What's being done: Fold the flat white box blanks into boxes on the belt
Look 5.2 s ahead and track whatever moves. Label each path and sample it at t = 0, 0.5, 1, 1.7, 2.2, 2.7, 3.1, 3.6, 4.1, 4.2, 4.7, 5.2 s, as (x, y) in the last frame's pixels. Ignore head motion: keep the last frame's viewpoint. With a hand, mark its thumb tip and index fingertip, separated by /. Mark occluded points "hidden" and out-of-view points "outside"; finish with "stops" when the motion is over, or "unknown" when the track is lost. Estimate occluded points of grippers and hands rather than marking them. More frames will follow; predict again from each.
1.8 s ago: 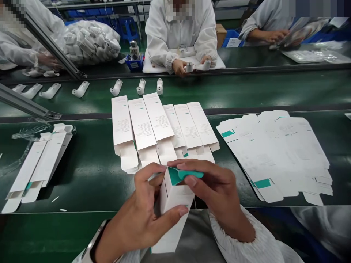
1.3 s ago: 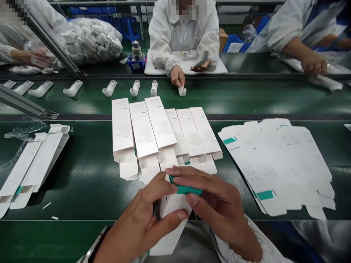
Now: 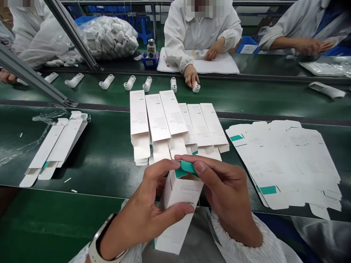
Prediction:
white box with teal flap: (178, 206) (194, 202) (190, 178) (194, 117) stops
white box with teal flap: (282, 164) (282, 164) (282, 164) (282, 164) (285, 166) (265, 169) (218, 187) (210, 179) (196, 187) (200, 183) (193, 186) (185, 199)
left hand: (183, 207)/(170, 167) (196, 201)/(194, 175) (190, 187)/(175, 167) (118, 133)/(116, 122) (184, 139)/(173, 114) (231, 228)/(202, 157) (222, 252)/(194, 164) (207, 227)/(195, 180) (199, 200)/(184, 161) (200, 200)/(187, 161) (186, 209)/(191, 177) (188, 211)/(187, 181)
right hand: (189, 165)/(183, 158) (205, 194)/(209, 168) (190, 192)/(198, 146) (227, 118)/(231, 106) (268, 158)/(285, 153) unknown

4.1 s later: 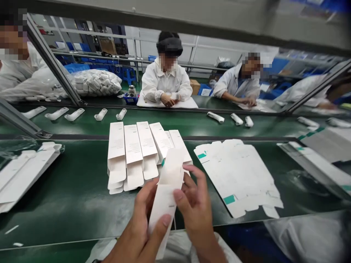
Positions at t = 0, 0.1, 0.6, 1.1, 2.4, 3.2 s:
white box with teal flap: (166, 201) (169, 196) (163, 201) (156, 215) (171, 190) (177, 149)
white box with teal flap: (239, 177) (239, 177) (239, 177) (239, 177) (239, 177) (236, 169)
left hand: (165, 209)/(156, 177) (166, 209)/(158, 177) (157, 224)/(160, 190) (155, 220)/(153, 191) (125, 182)/(106, 160) (91, 147)/(97, 144)
right hand: (177, 182)/(185, 166) (175, 191)/(178, 173) (174, 190)/(174, 174) (163, 203)/(164, 195) (176, 177)/(181, 155) (213, 166)/(225, 159)

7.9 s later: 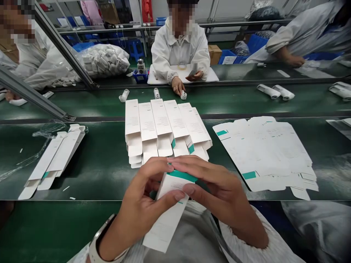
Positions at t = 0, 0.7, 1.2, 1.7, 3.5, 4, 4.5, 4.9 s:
white box with teal flap: (177, 121) (177, 121) (177, 121) (177, 121) (191, 102) (205, 90) (199, 85) (191, 79)
white box with teal flap: (192, 124) (192, 124) (192, 124) (192, 124) (204, 103) (217, 90) (208, 85) (199, 79)
white box with teal flap: (170, 208) (172, 210) (174, 196) (170, 192) (218, 100) (227, 86) (214, 82) (205, 77)
stack of folded white boxes: (166, 133) (166, 133) (166, 133) (166, 133) (183, 114) (199, 103) (192, 98) (184, 92)
left hand: (182, 189)/(174, 172) (185, 197)/(175, 168) (181, 189)/(172, 173) (170, 178)/(160, 158) (145, 97)/(152, 95) (168, 85)/(172, 83) (165, 85)/(167, 84) (160, 82)/(160, 81)
right hand: (179, 191)/(173, 165) (182, 186)/(173, 165) (178, 181)/(165, 163) (168, 180)/(159, 176) unknown

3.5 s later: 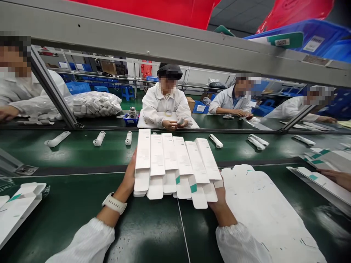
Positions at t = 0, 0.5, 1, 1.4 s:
white box with teal flap: (183, 157) (192, 143) (186, 136) (178, 130)
white box with teal flap: (197, 162) (203, 145) (195, 138) (186, 131)
white box with teal flap: (209, 160) (212, 145) (200, 138) (191, 131)
stack of folded white boxes: (175, 168) (186, 153) (178, 145) (170, 139)
left hand: (137, 154)/(144, 147) (160, 137)/(163, 133) (156, 135)/(157, 132) (151, 130)/(151, 128)

